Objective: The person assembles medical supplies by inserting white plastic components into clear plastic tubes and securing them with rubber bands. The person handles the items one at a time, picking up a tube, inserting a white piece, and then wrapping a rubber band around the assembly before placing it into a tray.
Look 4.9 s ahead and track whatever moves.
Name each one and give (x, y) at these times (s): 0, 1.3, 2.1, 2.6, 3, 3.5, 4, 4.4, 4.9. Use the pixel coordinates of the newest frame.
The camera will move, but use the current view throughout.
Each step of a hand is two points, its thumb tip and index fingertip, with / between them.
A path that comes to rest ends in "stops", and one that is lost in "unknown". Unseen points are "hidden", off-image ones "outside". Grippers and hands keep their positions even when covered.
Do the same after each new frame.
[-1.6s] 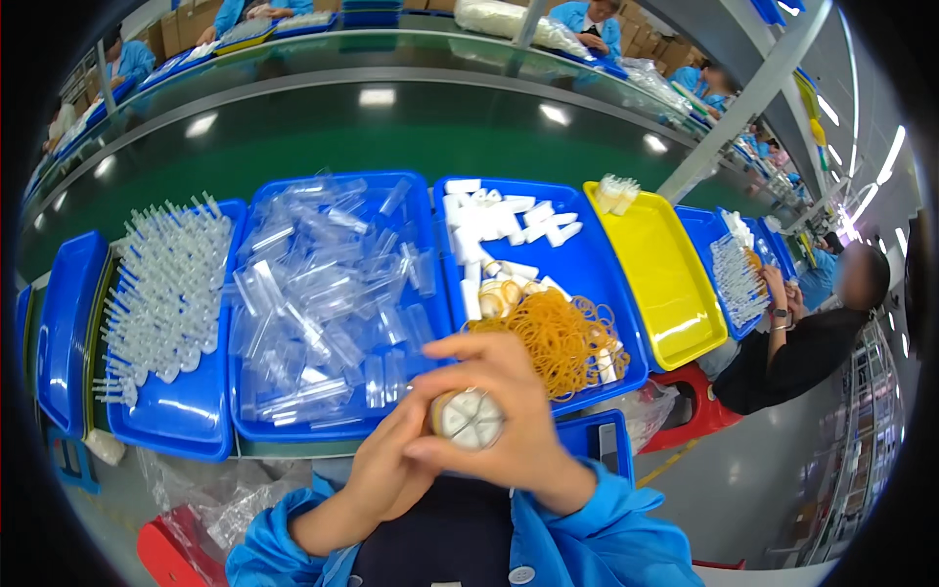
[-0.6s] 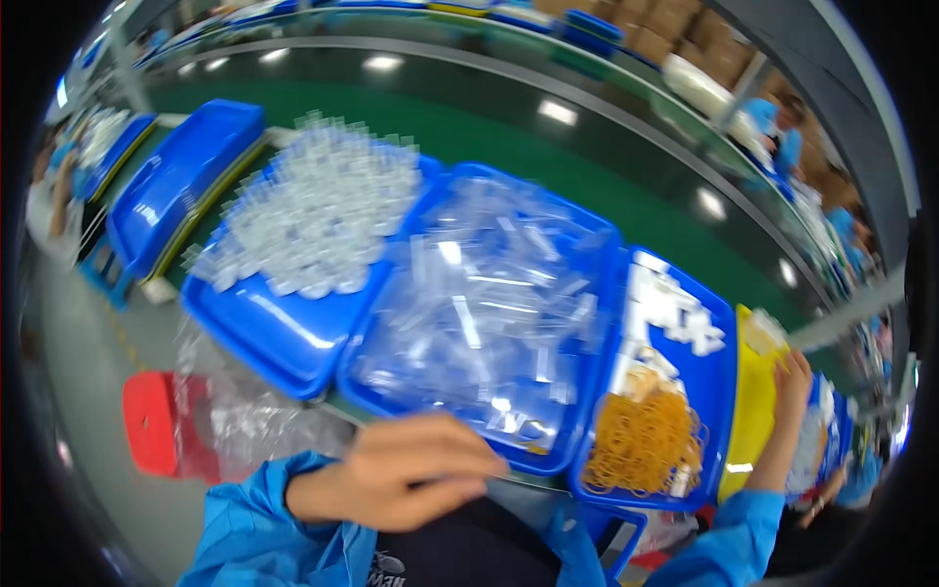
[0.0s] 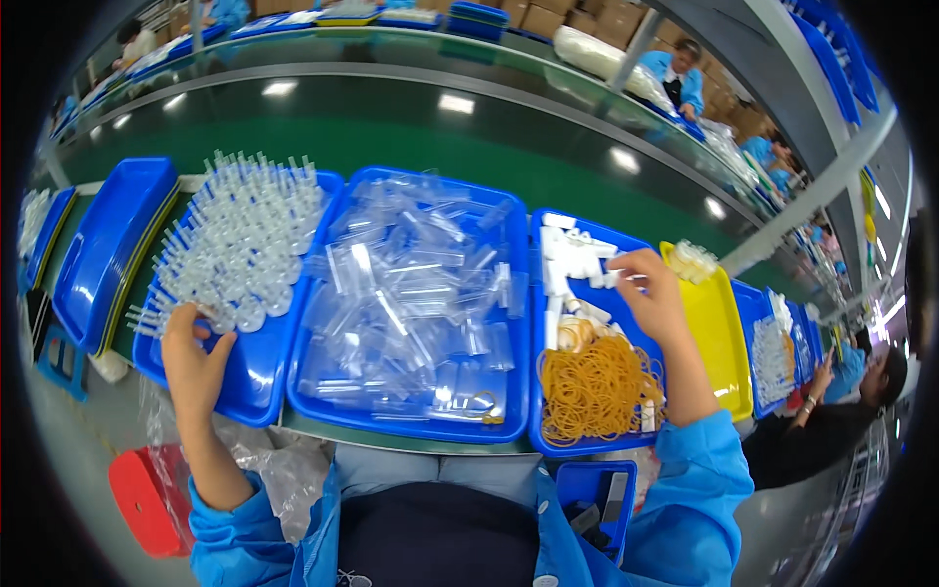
round white base with prongs: (205, 316) (457, 421) (478, 435) (465, 420) (478, 430) (462, 416) (466, 420) (464, 422) (483, 434)
white plastic wedge piece: (605, 279) (547, 406) (504, 439) (484, 426) (500, 436) (484, 420) (488, 428) (486, 429) (501, 444)
white plastic wedge piece: hidden hidden hidden hidden (585, 319) (637, 294) (555, 399) (548, 399) (506, 420)
left hand: (227, 341)/(203, 315) (457, 447)/(444, 393) (481, 462)/(473, 418) (464, 448)/(452, 391) (476, 456)/(473, 403) (463, 445)/(454, 391) (465, 445)/(454, 393) (460, 447)/(452, 397) (473, 457)/(476, 406)
right hand: (621, 282)/(613, 268) (558, 416)/(557, 388) (498, 449)/(500, 418) (629, 325)/(629, 312) (595, 327)/(597, 323) (640, 308)/(641, 306) (574, 402)/(574, 390) (562, 412)/(562, 386) (525, 440)/(526, 418)

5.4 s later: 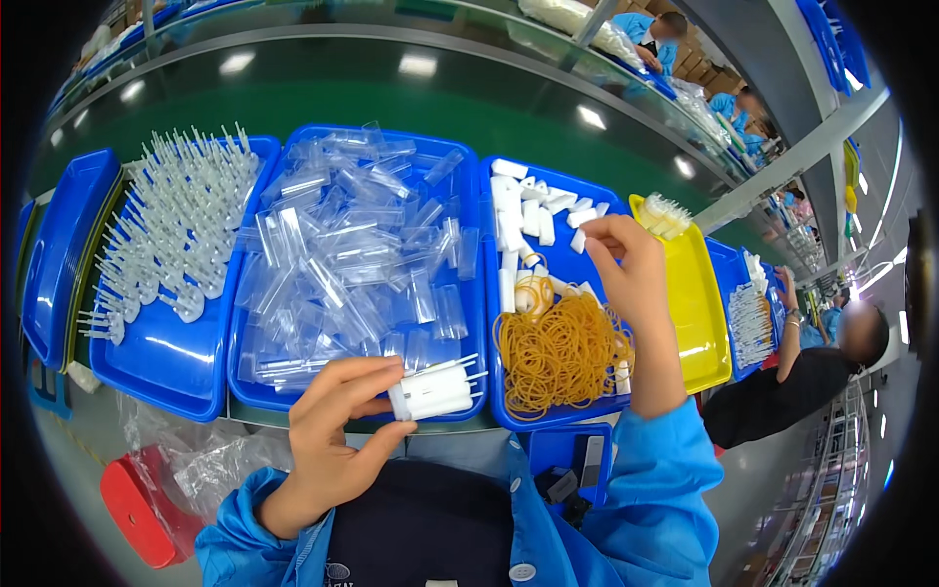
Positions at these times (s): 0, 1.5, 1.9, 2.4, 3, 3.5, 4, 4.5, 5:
round white base with prongs: (417, 395) (407, 402) (422, 415) (423, 408) (414, 396) (410, 389) (415, 397) (413, 397) (429, 411)
white plastic wedge piece: (581, 239) (478, 383) (448, 403) (448, 399) (438, 390) (437, 396) hidden hidden hidden
white plastic wedge piece: hidden hidden hidden hidden (570, 210) (538, 326) (492, 380) (490, 390) (448, 407)
left hand: (405, 422)/(399, 372) (409, 432)/(388, 371) (423, 443)/(411, 382) (421, 440)/(406, 378) (413, 424)/(400, 367) (393, 420)/(385, 362) (411, 428)/(406, 379) (407, 428)/(401, 377) (424, 435)/(422, 385)
right hand: (591, 242)/(587, 232) (496, 386)/(497, 358) (467, 422)/(466, 388) (553, 209)/(545, 174) (577, 210)/(567, 197) (559, 335)/(550, 320) (507, 397)/(501, 368) (505, 404)/(497, 376) (455, 429)/(448, 407)

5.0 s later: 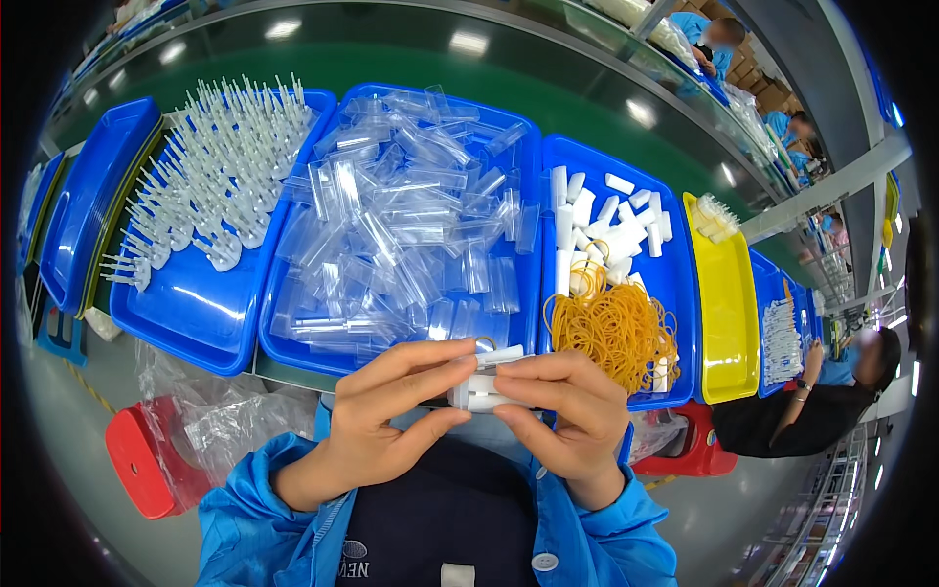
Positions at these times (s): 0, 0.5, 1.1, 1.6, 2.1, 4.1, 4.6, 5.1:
round white base with prongs: (474, 384) (461, 376) (433, 355) (439, 366) (447, 371) (376, 347) (396, 353) (402, 356)
white plastic wedge piece: hidden hidden (547, 337) (545, 346) (531, 352) hidden hidden hidden
clear plastic tube: hidden hidden hidden hidden hidden hidden (536, 341) (521, 359)
left hand: (463, 410)/(471, 357) (452, 406)/(450, 357) (431, 392)/(415, 327) (437, 402)/(424, 338) (443, 408)/(434, 339) (386, 377)/(375, 321) (403, 386)/(396, 334) (412, 394)/(401, 339)
right hand: (498, 407)/(497, 383) (570, 228)/(571, 195) (566, 347)/(565, 322) (558, 359)/(559, 334) (553, 356)/(560, 340) (463, 340)/(467, 296) (571, 341)/(542, 324) (553, 357)/(541, 339)

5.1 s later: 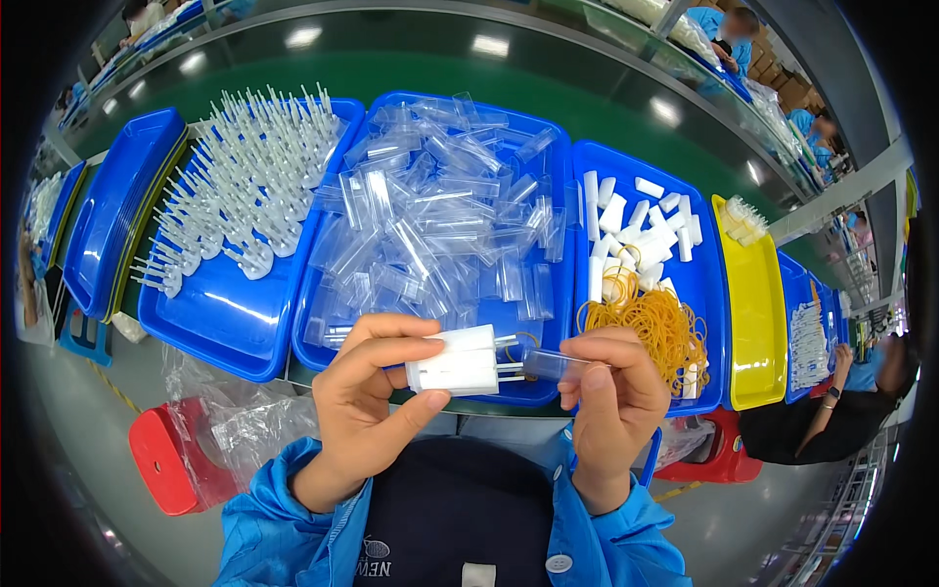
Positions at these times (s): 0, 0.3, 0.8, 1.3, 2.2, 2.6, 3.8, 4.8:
round white base with prongs: (439, 364) (439, 364) (442, 366) (444, 364) (454, 364) (483, 365) (398, 341) (471, 397)
clear plastic tube: (556, 367) (558, 366) (537, 381) (529, 379) (525, 365) (550, 329) hidden hidden
left hand: (447, 400)/(438, 347) (450, 401)/(441, 348) (451, 399)/(443, 350) (454, 391)/(451, 350) (463, 396)/(474, 364) (483, 401)/(473, 346) (386, 373)/(376, 322) (469, 435)/(470, 381)
right hand: (588, 365)/(576, 347) (590, 363)/(577, 349) (570, 372)/(557, 352) (564, 373)/(551, 355) (558, 363)/(547, 346) (498, 373)/(585, 287) (491, 350)/(506, 326) (662, 393)/(657, 380)

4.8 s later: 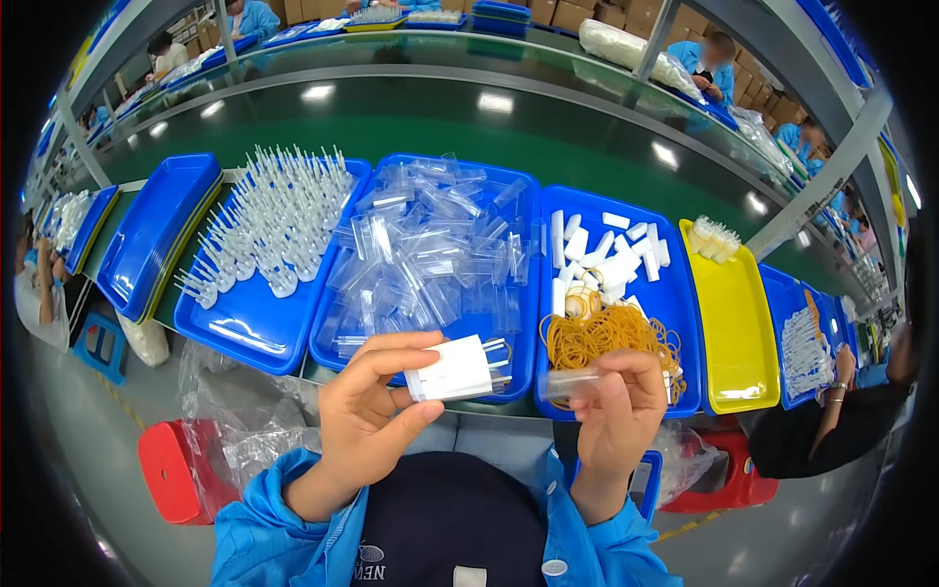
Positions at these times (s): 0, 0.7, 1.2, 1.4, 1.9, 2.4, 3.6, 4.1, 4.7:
round white base with prongs: (439, 373) (438, 361) (443, 362) (442, 362) (456, 364) (462, 354) (339, 305) (411, 346) (419, 354)
clear plastic tube: (569, 384) (518, 370) (515, 363) (505, 363) (507, 330) (479, 336) hidden hidden hidden
clear plastic tube: hidden hidden hidden hidden hidden hidden (492, 342) (512, 345) (499, 359)
left hand: (439, 407)/(437, 357) (439, 392)/(441, 346) (439, 394)/(451, 355) (434, 393)/(451, 362) (457, 395)/(442, 341) (465, 386)/(445, 331) (331, 330)/(326, 286) (415, 380)/(410, 330) (421, 385)/(422, 337)
right hand: (606, 377)/(602, 368) (552, 360)/(552, 350) (545, 355)/(548, 348) (537, 357)/(541, 346) (450, 385)/(524, 300) (445, 384)/(494, 312) (473, 362)/(484, 335) (532, 350)/(539, 329) (509, 362)/(517, 340)

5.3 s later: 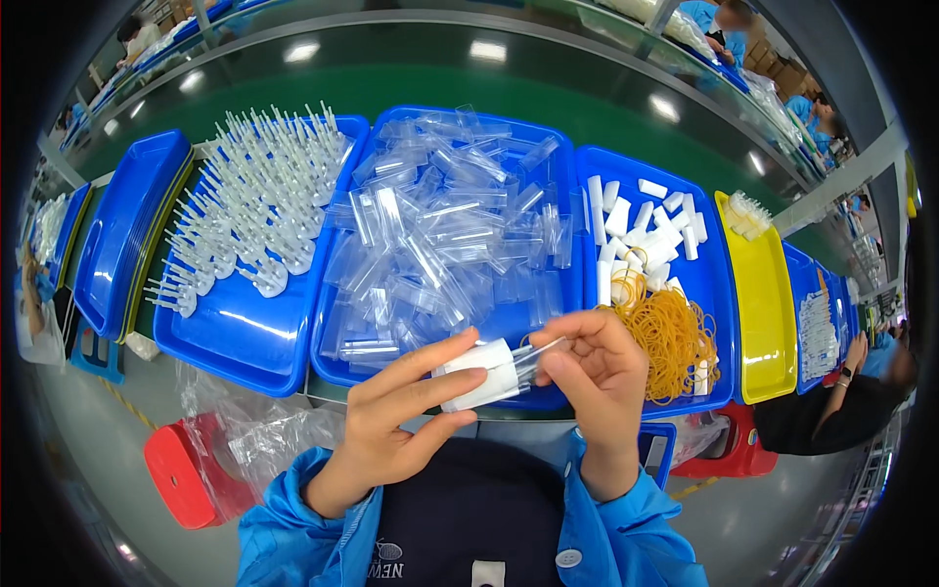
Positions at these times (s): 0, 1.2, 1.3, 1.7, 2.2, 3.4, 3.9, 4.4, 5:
round white base with prongs: (465, 379) (441, 368) (444, 368) (447, 368) (461, 379) stops
clear plastic tube: hidden hidden hidden (572, 296) (589, 334) (576, 350) (571, 355) (571, 358) (555, 373)
left hand: (468, 415)/(476, 365) (442, 399)/(431, 349) (443, 401)/(432, 346) (457, 401)/(450, 347) (465, 409)/(460, 365) stops
right hand: (546, 366)/(557, 322) (538, 344)/(542, 306) (540, 342)/(546, 312) (590, 337)/(592, 315) (621, 350)/(613, 321) (611, 346)/(607, 333) (593, 360)/(598, 332) (597, 364)/(602, 335) (581, 373)/(585, 349)

